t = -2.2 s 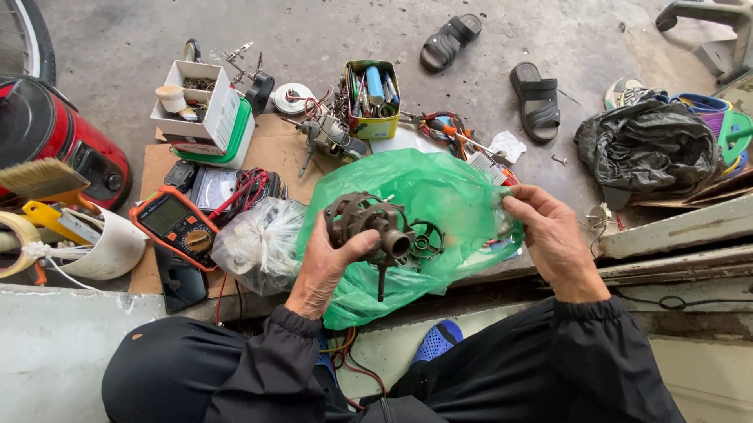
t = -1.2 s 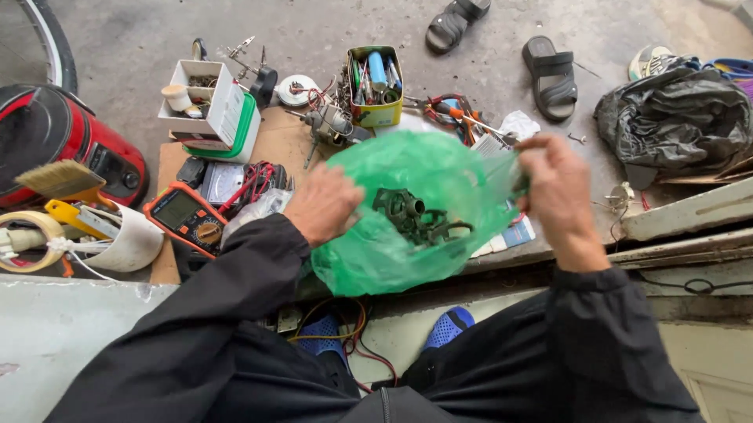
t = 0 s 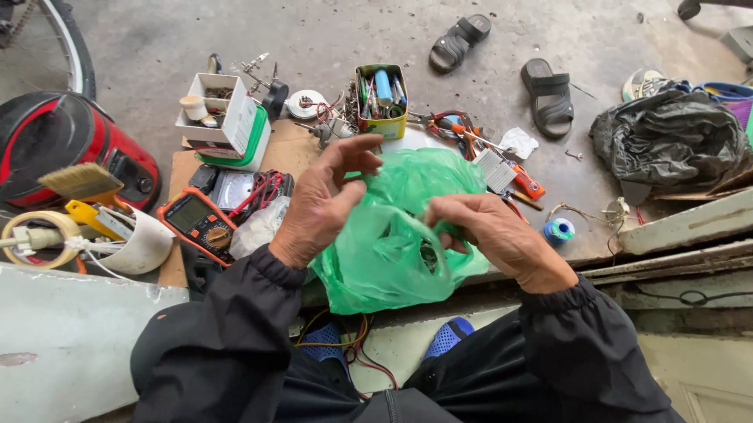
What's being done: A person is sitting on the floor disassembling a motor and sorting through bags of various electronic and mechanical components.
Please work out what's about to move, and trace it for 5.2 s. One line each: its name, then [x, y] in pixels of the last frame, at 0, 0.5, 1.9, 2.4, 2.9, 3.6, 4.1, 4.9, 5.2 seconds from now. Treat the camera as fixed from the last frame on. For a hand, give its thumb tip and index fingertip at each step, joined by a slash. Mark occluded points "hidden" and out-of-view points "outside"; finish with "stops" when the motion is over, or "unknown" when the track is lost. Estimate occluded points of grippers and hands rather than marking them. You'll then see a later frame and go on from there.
green plastic bag: [394, 235] [417, 227] hidden hidden [390, 176] [363, 199] [380, 210] [380, 196] [367, 195]
round metal motor end cover: hidden hidden [401, 214] [380, 219] [307, 224] [419, 176] [383, 199] [384, 173] [373, 174]
left hand: [360, 184]/[378, 135] [442, 245]/[421, 154] [398, 233]/[397, 194] [389, 242]/[380, 187] [270, 217]/[324, 208] [385, 168]/[422, 157] [398, 198]/[368, 177] [354, 102]/[359, 127] [331, 73]/[330, 69]
right hand: [432, 204]/[420, 219] [481, 134]/[474, 172] unknown

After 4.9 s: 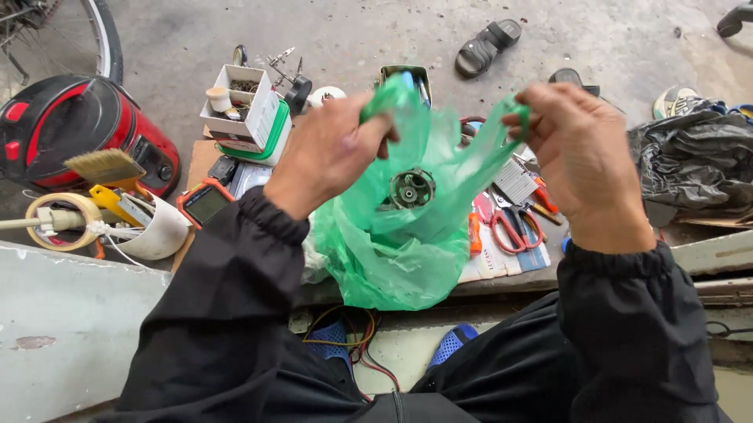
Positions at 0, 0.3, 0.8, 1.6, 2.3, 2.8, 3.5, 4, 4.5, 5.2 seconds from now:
green plastic bag: [406, 211] [394, 211] [411, 223] [424, 221] [412, 234] [408, 240] [408, 242] [402, 246] stops
left hand: [389, 115]/[390, 138] [370, 86]/[369, 81] [451, 167]/[448, 163] [423, 186]/[446, 209] [450, 222]/[431, 236] [378, 177]/[394, 168] [399, 221]/[395, 213] [364, 223]/[377, 232] [373, 233]/[384, 274] [376, 214]/[384, 229]
right hand: [534, 95]/[527, 97] [539, 107]/[538, 86] [461, 135]/[443, 125] [490, 133]/[485, 130] [433, 181]/[412, 196] [422, 203]/[409, 213] [474, 169]/[466, 172] [459, 172]/[447, 177] [468, 184]/[474, 192] [448, 177]/[448, 186]

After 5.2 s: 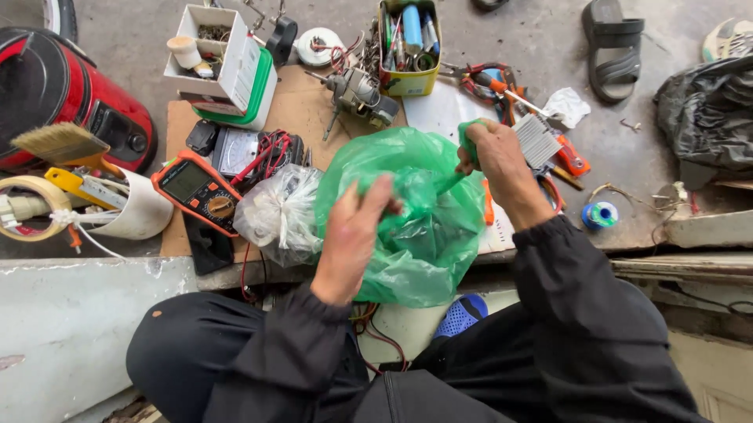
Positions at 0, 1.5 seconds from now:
left hand: [384, 180]/[393, 196] [420, 216]/[417, 192]
right hand: [466, 131]/[466, 141] [453, 231]/[451, 246]

